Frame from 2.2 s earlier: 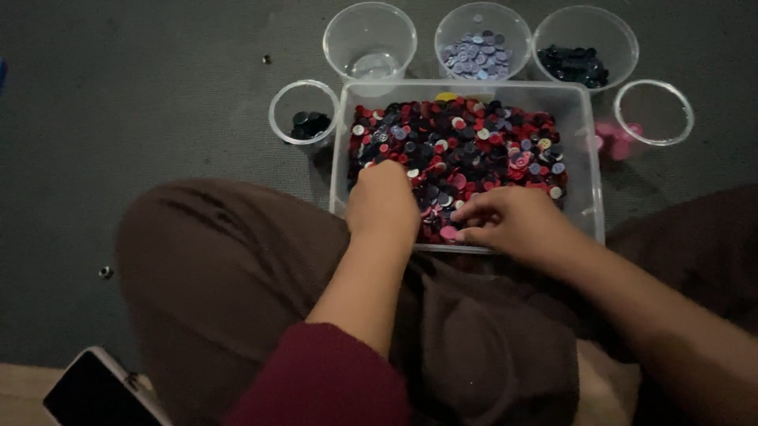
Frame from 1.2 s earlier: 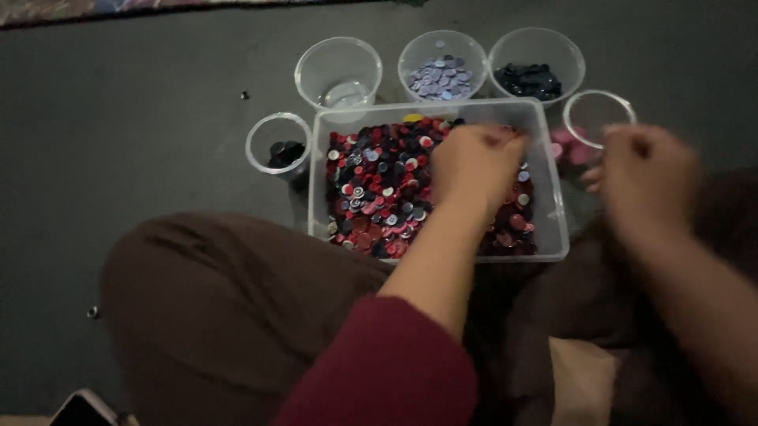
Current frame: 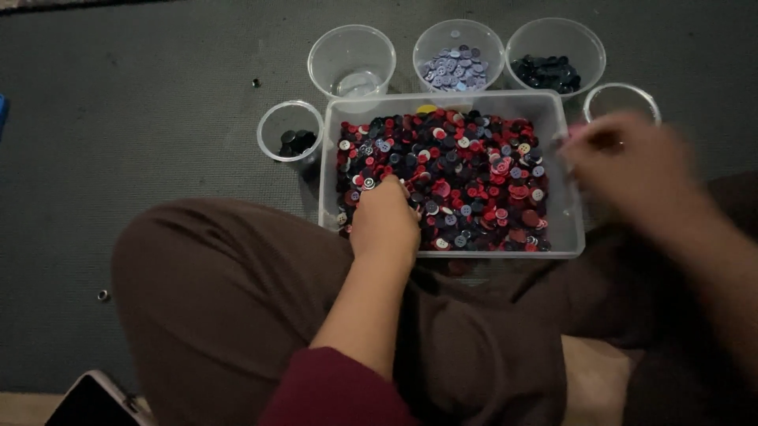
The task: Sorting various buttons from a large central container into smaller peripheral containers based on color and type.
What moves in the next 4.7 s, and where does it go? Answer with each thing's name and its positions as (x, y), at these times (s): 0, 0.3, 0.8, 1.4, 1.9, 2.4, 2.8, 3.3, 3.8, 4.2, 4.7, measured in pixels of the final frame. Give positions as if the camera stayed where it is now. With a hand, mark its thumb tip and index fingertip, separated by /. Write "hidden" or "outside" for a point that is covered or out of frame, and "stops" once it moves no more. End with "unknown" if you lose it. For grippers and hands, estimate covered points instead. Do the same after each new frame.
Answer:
pink button: hidden hidden (429, 181) (591, 78) (571, 68) (571, 68) hidden hidden hidden hidden hidden
small white button: hidden hidden hidden hidden (573, 79) (573, 79) (595, 87) (624, 98) (655, 109) hidden hidden
left hand: (412, 216)/(403, 202) (416, 210)/(409, 203) (424, 196)/(425, 193) (575, 115)/(558, 92) (415, 189)/(409, 182) (425, 215)/(422, 200) (425, 209)/(422, 197) (426, 207)/(422, 199) (427, 210)/(422, 197) (448, 208)/(448, 205) (449, 212)/(445, 197)
right hand: (566, 155)/(567, 155) (631, 116)/(648, 101) (499, 221)/(499, 214) (540, 206)/(550, 195) (615, 121)/(614, 111) (599, 69)/(584, 65) (565, 85)/(585, 85) (564, 72)/(558, 65) (646, 116)/(641, 93) (478, 205)/(470, 179) (500, 212)/(494, 194)

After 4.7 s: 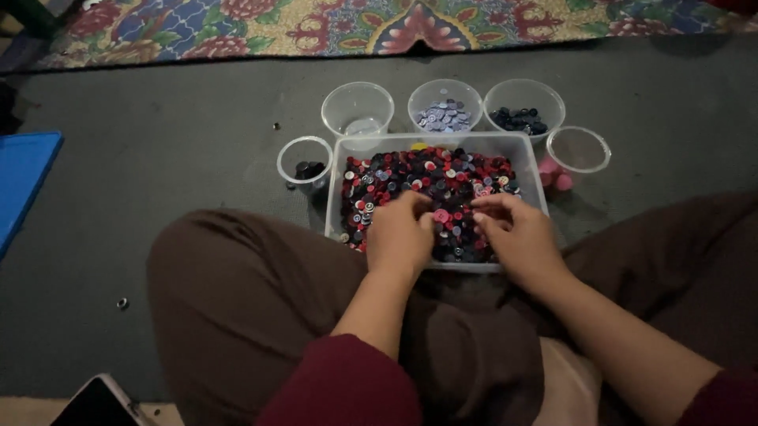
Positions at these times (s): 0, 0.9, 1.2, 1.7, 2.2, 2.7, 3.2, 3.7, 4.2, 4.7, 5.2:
bright pink button: (441, 215) (444, 212) (515, 166) hidden hidden hidden hidden hidden hidden hidden hidden
pink button: hidden (416, 227) (402, 220) (420, 199) (531, 148) hidden hidden hidden hidden hidden hidden
left hand: (430, 219)/(428, 209) (403, 230)/(404, 215) (386, 228)/(396, 213) (418, 209)/(418, 206) (393, 199)/(401, 198) (371, 225)/(349, 202) (373, 214)/(365, 204) (382, 202)/(375, 205) (387, 203)/(381, 205) (391, 202)/(384, 204) (394, 201)/(386, 201)
right hand: (474, 223)/(468, 208) (450, 218)/(450, 213) (518, 173)/(518, 168) (491, 181)/(483, 162) (542, 146)/(542, 139) (469, 199)/(467, 188) (444, 194)/(443, 183) (396, 182)/(398, 171) (444, 188)/(438, 173) (440, 189)/(436, 186) (445, 171)/(435, 168)

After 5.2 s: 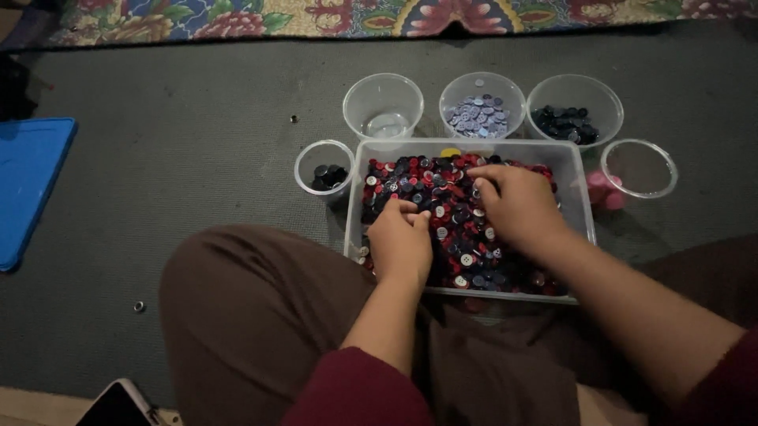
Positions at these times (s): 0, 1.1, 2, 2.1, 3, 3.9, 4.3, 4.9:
left hand: (423, 216)/(414, 214) (435, 213)/(429, 210) (420, 211)/(419, 209) (416, 210)/(417, 209) (420, 211)/(419, 207) (553, 175)/(539, 171) (441, 211)/(440, 209) (435, 215)/(436, 214)
right hand: (484, 184)/(472, 178) (488, 199)/(484, 184) (500, 218)/(502, 205) (492, 211)/(491, 198) (608, 151)/(610, 148) (524, 225)/(514, 215) (479, 179)/(470, 168) (506, 183)/(494, 179)

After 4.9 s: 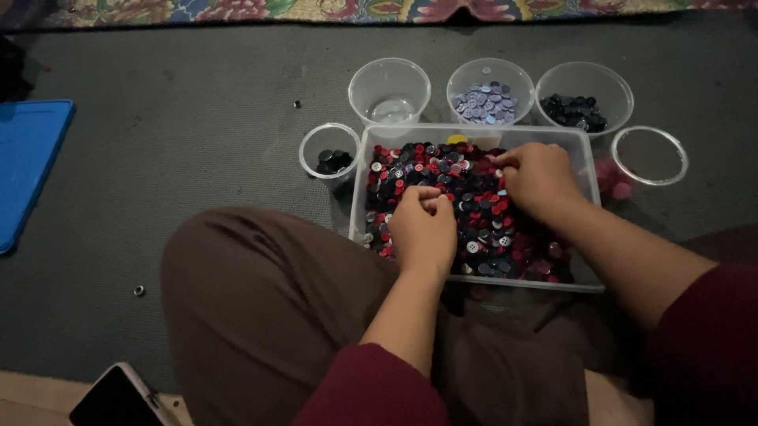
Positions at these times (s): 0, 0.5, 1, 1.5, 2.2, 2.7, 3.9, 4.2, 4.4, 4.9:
red button: hidden hidden hidden (511, 192) (539, 190) (644, 139) hidden hidden hidden hidden
left hand: (440, 202)/(441, 201) (443, 201)/(442, 200) (462, 229)/(439, 205) (451, 205)/(448, 206) (428, 200)/(409, 179) (450, 223)/(447, 211) (496, 213)/(489, 197) (420, 186)/(413, 175) (450, 210)/(392, 192) (466, 207)/(452, 186)
right hand: (511, 172)/(499, 167) (505, 194)/(503, 181) (497, 196)/(497, 180) (500, 209)/(509, 190) (553, 195)/(543, 185) (658, 145)/(664, 138) (516, 195)/(516, 184) (700, 128)/(718, 109) (581, 178)/(574, 162) (469, 210)/(478, 194)

